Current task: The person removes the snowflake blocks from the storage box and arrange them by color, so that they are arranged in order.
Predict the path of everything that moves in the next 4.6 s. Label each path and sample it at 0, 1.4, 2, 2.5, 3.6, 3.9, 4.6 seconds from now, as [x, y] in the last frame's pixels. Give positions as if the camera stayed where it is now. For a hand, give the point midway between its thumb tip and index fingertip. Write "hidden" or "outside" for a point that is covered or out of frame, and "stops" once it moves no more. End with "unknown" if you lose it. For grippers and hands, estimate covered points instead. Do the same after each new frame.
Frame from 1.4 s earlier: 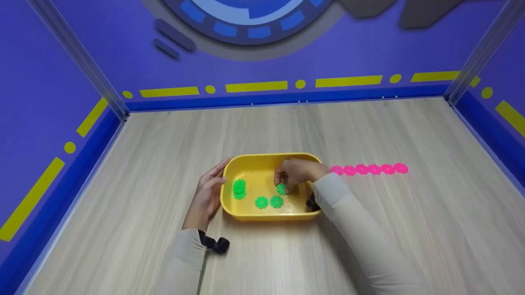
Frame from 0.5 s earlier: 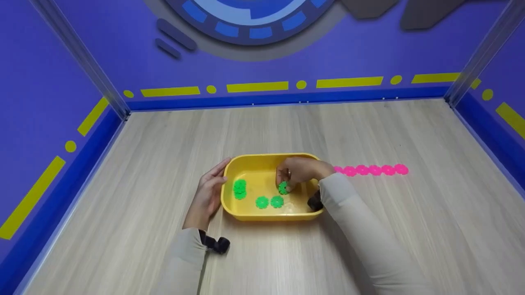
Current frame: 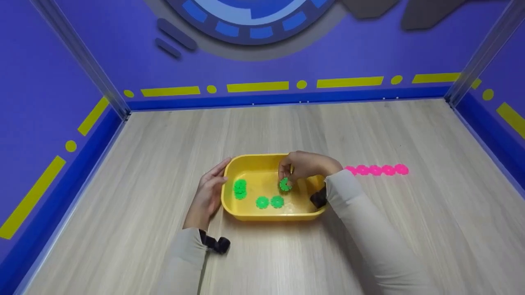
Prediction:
green snowflake block: [285, 184] [303, 173] [317, 169] [328, 171] [342, 187] stops
right hand: [289, 186] [307, 173] [320, 169] [331, 170] [348, 185] stops

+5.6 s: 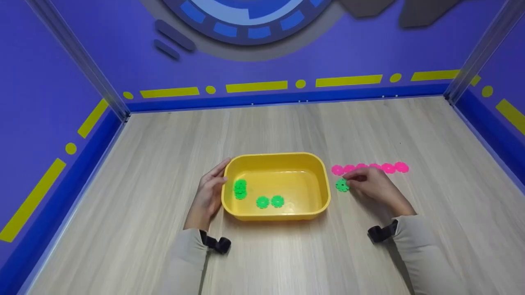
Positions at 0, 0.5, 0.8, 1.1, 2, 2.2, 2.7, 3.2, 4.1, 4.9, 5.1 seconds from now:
right hand: [349, 183] [348, 185] [348, 185] [347, 183] [342, 169] [336, 165] [319, 168] [303, 172] [281, 183] [277, 200] [278, 201]

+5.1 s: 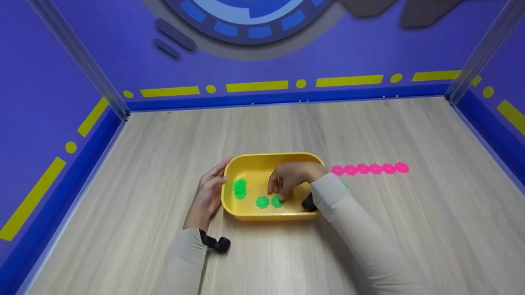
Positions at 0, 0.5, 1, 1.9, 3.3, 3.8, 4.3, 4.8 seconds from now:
green snowflake block: [277, 202] [277, 202] [278, 202] [277, 200] [284, 187] [291, 181] [300, 175] [307, 169]
right hand: [278, 201] [278, 203] [281, 205] [282, 202] [289, 185] [295, 181] [304, 174] [312, 168]

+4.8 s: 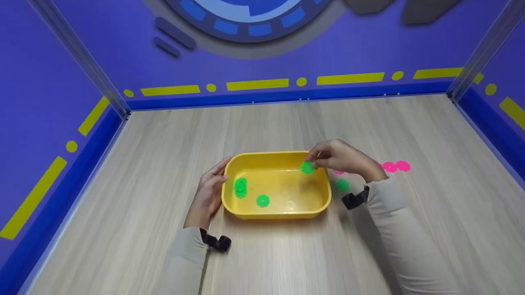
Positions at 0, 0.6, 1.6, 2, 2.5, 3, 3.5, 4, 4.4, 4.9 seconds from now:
green snowflake block: [308, 167] [323, 161] [350, 175] [353, 179] [356, 182] stops
right hand: [313, 167] [328, 162] [358, 175] [361, 180] stops

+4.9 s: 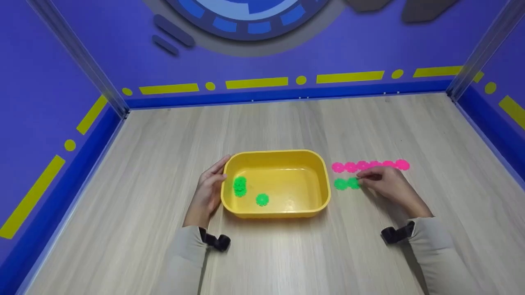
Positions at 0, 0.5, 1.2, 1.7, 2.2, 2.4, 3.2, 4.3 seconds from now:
right hand: [361, 183] [360, 181] [344, 169] [327, 167] [313, 171] [307, 171] [282, 179] [270, 194]

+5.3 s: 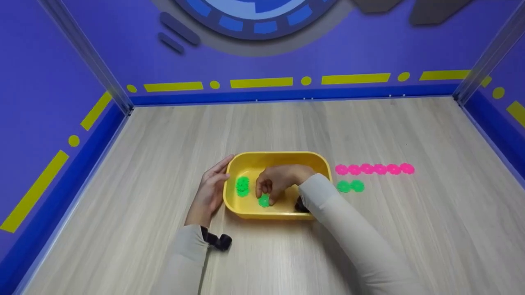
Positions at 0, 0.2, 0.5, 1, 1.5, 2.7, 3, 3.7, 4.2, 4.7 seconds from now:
green snowflake block: [265, 201] [265, 201] [267, 199] [274, 193] [280, 190] [295, 174] [300, 170] [320, 166] [336, 167] [347, 170]
right hand: [267, 204] [268, 203] [271, 202] [279, 196] [285, 191] [298, 174] [304, 170] [325, 166] [342, 167] [354, 171]

